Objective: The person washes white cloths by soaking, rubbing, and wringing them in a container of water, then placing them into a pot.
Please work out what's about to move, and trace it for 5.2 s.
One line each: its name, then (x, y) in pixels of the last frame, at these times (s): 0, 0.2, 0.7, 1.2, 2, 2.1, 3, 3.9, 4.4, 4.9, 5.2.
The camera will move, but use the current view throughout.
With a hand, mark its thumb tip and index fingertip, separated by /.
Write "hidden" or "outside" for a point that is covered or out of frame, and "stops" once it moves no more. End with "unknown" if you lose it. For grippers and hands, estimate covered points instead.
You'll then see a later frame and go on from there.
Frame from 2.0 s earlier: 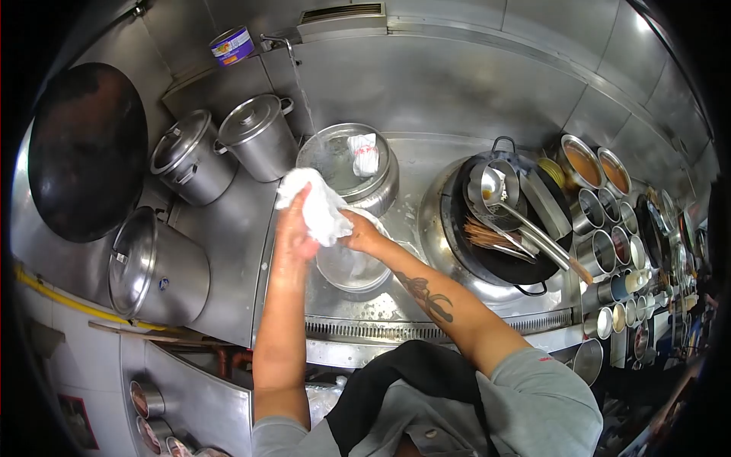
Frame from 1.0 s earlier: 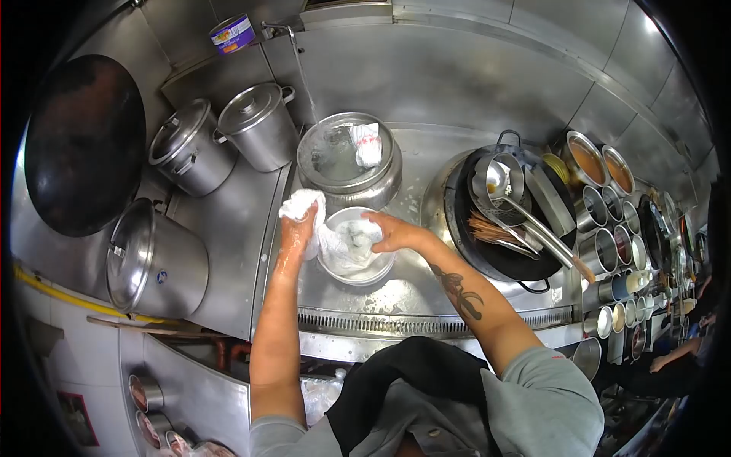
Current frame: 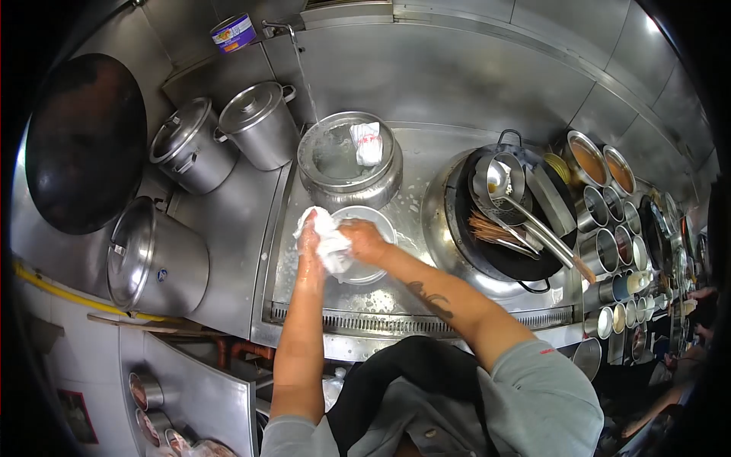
plain white cloth: (329, 240) (345, 237) (353, 218) (347, 214) (318, 203) (300, 197) (336, 223) (330, 231) (306, 205) (329, 246) (334, 228)
left hand: (316, 211)/(327, 217) (342, 227)/(340, 229) (354, 215)/(349, 209) (290, 212)/(327, 207) (288, 170)/(305, 164) (249, 176)/(269, 165) (321, 194)/(335, 195) (310, 208)/(318, 216) (263, 181)/(274, 174) (310, 223)/(326, 216) (323, 205)/(302, 215)
right hand: (342, 249)/(339, 233) (373, 248)/(365, 231) (367, 250)/(357, 217) (387, 179)/(368, 175) (357, 231)/(356, 214) (385, 208)/(374, 198) (352, 252)/(340, 213) (367, 257)/(359, 239) (368, 220)/(361, 211) (322, 250)/(320, 231) (361, 248)/(353, 209)

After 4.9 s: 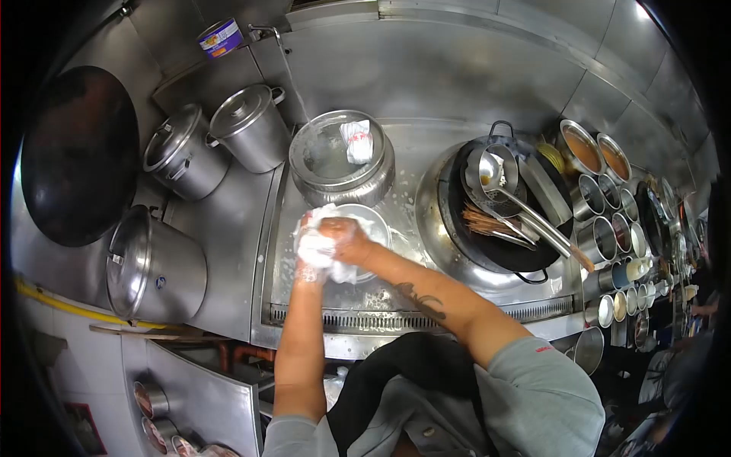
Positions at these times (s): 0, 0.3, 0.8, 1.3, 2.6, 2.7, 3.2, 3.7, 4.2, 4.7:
plain white cloth: (322, 246) (327, 228) (329, 201) (329, 234) (332, 245) (337, 237) (334, 175) (327, 233) (321, 193) (324, 238)
left hand: (303, 223)/(319, 215) (315, 205)/(295, 216) (254, 213)/(280, 204) (308, 215)/(307, 221) (327, 210)/(329, 210) (342, 215)/(342, 214) (317, 142)/(324, 144) (317, 208)/(333, 205) (283, 184)/(297, 176) (312, 215)/(323, 210)
right hand: (315, 249)/(312, 230) (354, 246)/(344, 207) (387, 172)/(363, 170) (357, 247)/(350, 227) (356, 236)/(352, 203) (342, 248)/(343, 214) (340, 227)/(338, 216) (322, 230)/(317, 215) (353, 228)/(353, 216) (324, 240)/(319, 225)

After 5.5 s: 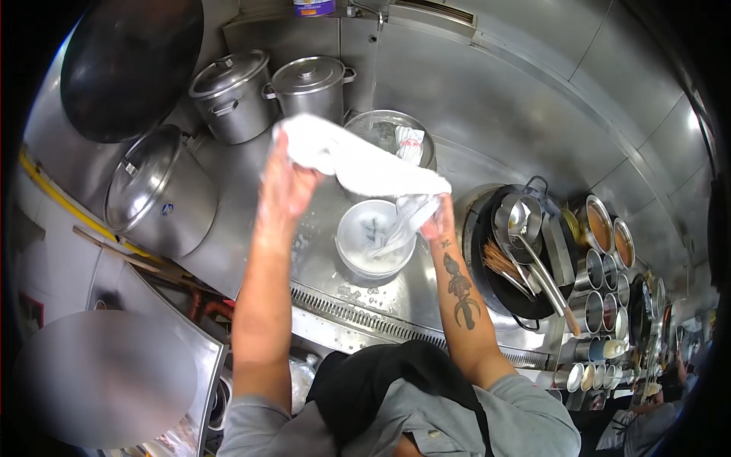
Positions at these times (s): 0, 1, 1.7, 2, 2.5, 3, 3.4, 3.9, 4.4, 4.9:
plain white cloth: (365, 167) (386, 203) (384, 202) (362, 190) (370, 225) (364, 211) (364, 219) (367, 197) (361, 213) (337, 188)
left hand: (294, 128)/(322, 121) (342, 198)/(334, 190) (407, 165)/(401, 162) (295, 134)/(323, 130) (363, 209)/(363, 204) (302, 207)/(305, 193) (365, 196)/(371, 193) (302, 187)/(331, 172) (348, 185)/(360, 185) (305, 137)/(333, 135)
right hand: (436, 187)/(422, 176) (410, 191)/(408, 183) (394, 208)/(383, 183) (427, 190)/(419, 189) (383, 209)/(388, 204) (409, 160)/(413, 155) (375, 241)/(371, 202) (437, 177)/(416, 169) (389, 252)/(387, 225) (392, 221)/(386, 212)

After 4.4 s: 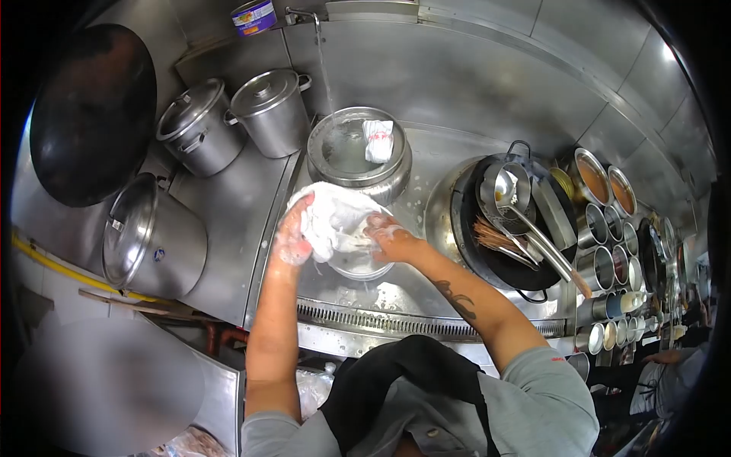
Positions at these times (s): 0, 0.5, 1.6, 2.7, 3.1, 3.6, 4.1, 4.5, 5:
plain white cloth: (336, 221) (301, 203) (341, 207) (308, 199) (333, 238) (352, 188) (356, 213) (353, 244) (348, 193)
left hand: (312, 198)/(326, 194) (247, 167)/(274, 158) (277, 182)/(296, 186) (270, 169)/(290, 163) (318, 211)/(344, 209) (335, 156)/(345, 154) (339, 221)/(333, 221) (331, 246)/(317, 235) (330, 249)/(329, 249)
right hand: (376, 252)/(367, 225) (370, 221)/(363, 213) (394, 192)/(381, 189) (373, 223)/(364, 210) (326, 239)/(325, 224) (342, 233)/(344, 210) (354, 200)/(348, 187) (360, 248)/(349, 234) (352, 175)/(350, 153)

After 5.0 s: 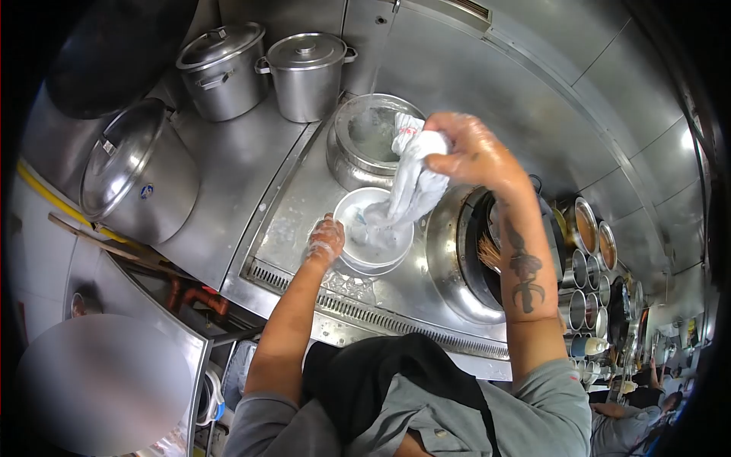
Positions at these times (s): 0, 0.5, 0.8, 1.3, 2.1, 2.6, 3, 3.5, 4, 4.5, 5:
plain white cloth: (416, 181) (385, 196) (394, 188) (370, 238) (443, 175) (439, 199) (442, 185) (413, 205) (408, 209) (419, 210) (417, 182)
left hand: (338, 230)/(336, 230) (382, 217)/(377, 181) (396, 192)/(400, 174) (344, 221)/(340, 196) (410, 196)/(407, 181) (419, 194)/(425, 167) (415, 204)/(405, 176) (390, 204)/(395, 194) (397, 236)/(387, 202) (411, 225)/(423, 212) (376, 174)/(388, 175)
right hand: (430, 164)/(427, 142) (413, 190)/(401, 165) (416, 191)/(399, 158) (364, 257)/(363, 244) (466, 159)/(471, 139) (424, 207)/(381, 213) (431, 175)/(413, 166) (403, 193)/(386, 188) (408, 186)/(393, 185) (405, 187)/(394, 189) (399, 186)/(412, 172)

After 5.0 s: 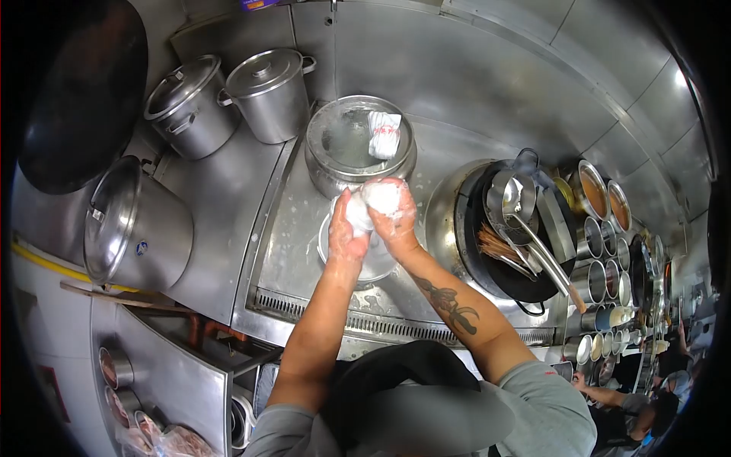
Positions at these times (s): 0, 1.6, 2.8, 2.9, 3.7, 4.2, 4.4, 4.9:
plain white cloth: (373, 203) (380, 156) (361, 131) (360, 115) (368, 141) stops
white cloth with blue stripes: hidden hidden hidden hidden (364, 219) (363, 228) (356, 242) (357, 234)
left hand: (345, 192)/(359, 189) (361, 252)/(355, 225) (350, 247)/(345, 244) (347, 239)/(340, 236) (360, 208)/(362, 198) (335, 231)/(336, 231) (336, 220)/(341, 223) (337, 205)/(336, 205)
right hand: (369, 202)/(380, 183) (364, 142)/(367, 125) (358, 105)/(359, 101) (355, 95)/(357, 89) (374, 231)/(365, 210) (383, 213)/(380, 204) (376, 240)/(374, 224) (383, 210)/(385, 208)

